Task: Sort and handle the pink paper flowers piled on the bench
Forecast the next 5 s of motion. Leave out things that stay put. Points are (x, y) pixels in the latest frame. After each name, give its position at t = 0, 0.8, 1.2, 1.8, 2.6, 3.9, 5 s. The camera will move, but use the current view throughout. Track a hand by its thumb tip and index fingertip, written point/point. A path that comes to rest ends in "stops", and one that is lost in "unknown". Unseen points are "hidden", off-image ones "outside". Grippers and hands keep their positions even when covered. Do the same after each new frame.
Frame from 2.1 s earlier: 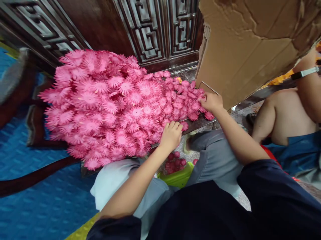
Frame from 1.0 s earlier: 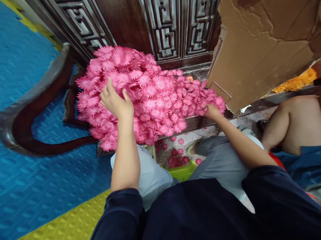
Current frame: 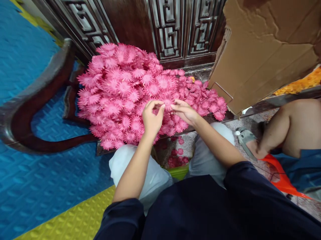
small stack of pink paper flowers: (169, 105) (159, 106) (163, 107) (162, 104) (161, 104) (161, 105) (167, 103)
left hand: (163, 105)/(163, 105) (155, 107)/(155, 106) (161, 109)/(162, 107) (157, 105)/(159, 105) (166, 107)/(161, 105) (163, 107)/(161, 108) (148, 100)/(150, 104)
right hand: (170, 108)/(171, 104) (164, 108)/(166, 106) (164, 109)/(164, 108) (165, 104)/(165, 104) (165, 106)/(165, 104) (161, 108)/(164, 104) (168, 101)/(169, 102)

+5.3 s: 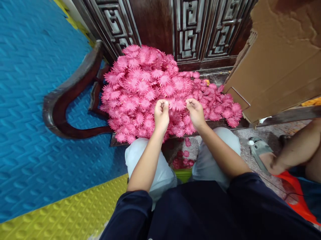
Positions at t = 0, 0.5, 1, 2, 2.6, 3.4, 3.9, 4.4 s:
left hand: (169, 100)/(168, 105) (170, 101)/(169, 105) (182, 111)/(181, 107) (173, 108)/(176, 107) (143, 91)/(143, 87) (176, 104)/(178, 100) (173, 102)/(174, 98) (174, 103)/(175, 99)
right hand: (184, 101)/(185, 104) (176, 107)/(181, 110) (181, 108)/(183, 107) (182, 107)/(179, 105) unknown

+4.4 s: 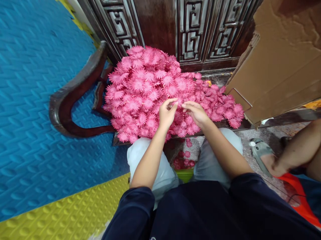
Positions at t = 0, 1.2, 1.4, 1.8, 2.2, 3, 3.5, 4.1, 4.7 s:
pink paper flower: hidden hidden hidden hidden (168, 102) (156, 94) hidden hidden hidden
left hand: (177, 103)/(178, 100) (178, 104)/(179, 105) (178, 105)/(179, 107) (172, 104)/(173, 106) (164, 99)/(166, 102) (159, 97)/(158, 96) (183, 106)/(183, 105) (182, 107)/(182, 108) (179, 103)/(179, 107)

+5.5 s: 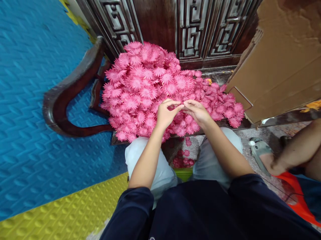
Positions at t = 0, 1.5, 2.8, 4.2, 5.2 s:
left hand: (183, 106)/(182, 104) (178, 105)/(179, 104) (158, 99)/(156, 98) (178, 103)/(178, 106) (172, 101)/(172, 99)

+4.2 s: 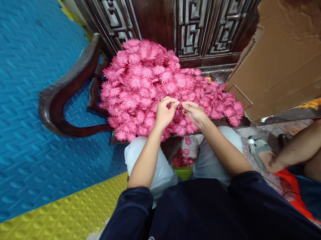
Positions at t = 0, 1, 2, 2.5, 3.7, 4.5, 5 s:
small stack of pink paper flowers: (181, 103) (184, 99) (181, 103) (182, 102) (191, 96) (183, 103) (182, 104)
left hand: (178, 102)/(178, 105) (172, 100)/(171, 98) (181, 104)/(181, 105) (180, 103)/(180, 102) (147, 95)/(146, 90) (184, 105)/(182, 104) (179, 105)/(179, 106)
right hand: (182, 105)/(182, 104) (187, 98)/(189, 99) (181, 104)/(182, 104) (184, 101)/(184, 103) (196, 95)/(197, 95) (184, 102)/(185, 102) (182, 104)/(183, 104)

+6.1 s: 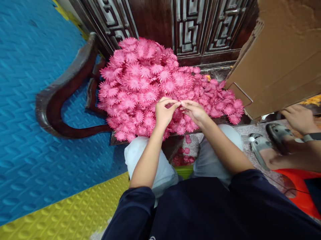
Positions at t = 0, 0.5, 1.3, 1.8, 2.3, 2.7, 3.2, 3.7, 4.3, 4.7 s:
small stack of pink paper flowers: (181, 102) (180, 102) (181, 100) (181, 101) (183, 98) (190, 92) (182, 100) stops
pink paper flower: hidden hidden hidden hidden (171, 95) (143, 85) hidden hidden hidden hidden
left hand: (179, 103)/(179, 103) (173, 101)/(174, 103) (177, 100)/(176, 100) (180, 101)/(179, 104) (169, 94)/(168, 99) (143, 90)/(140, 88) (182, 101)/(180, 104) (178, 102)/(178, 104) (168, 94)/(162, 93) (181, 101)/(180, 103)
right hand: (181, 103)/(181, 103) (181, 100)/(183, 103) (184, 99)/(184, 98) (181, 102)/(181, 101) (186, 96)/(188, 98) (196, 90)/(196, 94) (183, 100)/(182, 100) (183, 100)/(182, 102) (186, 97)/(186, 97) (184, 100)/(183, 100)

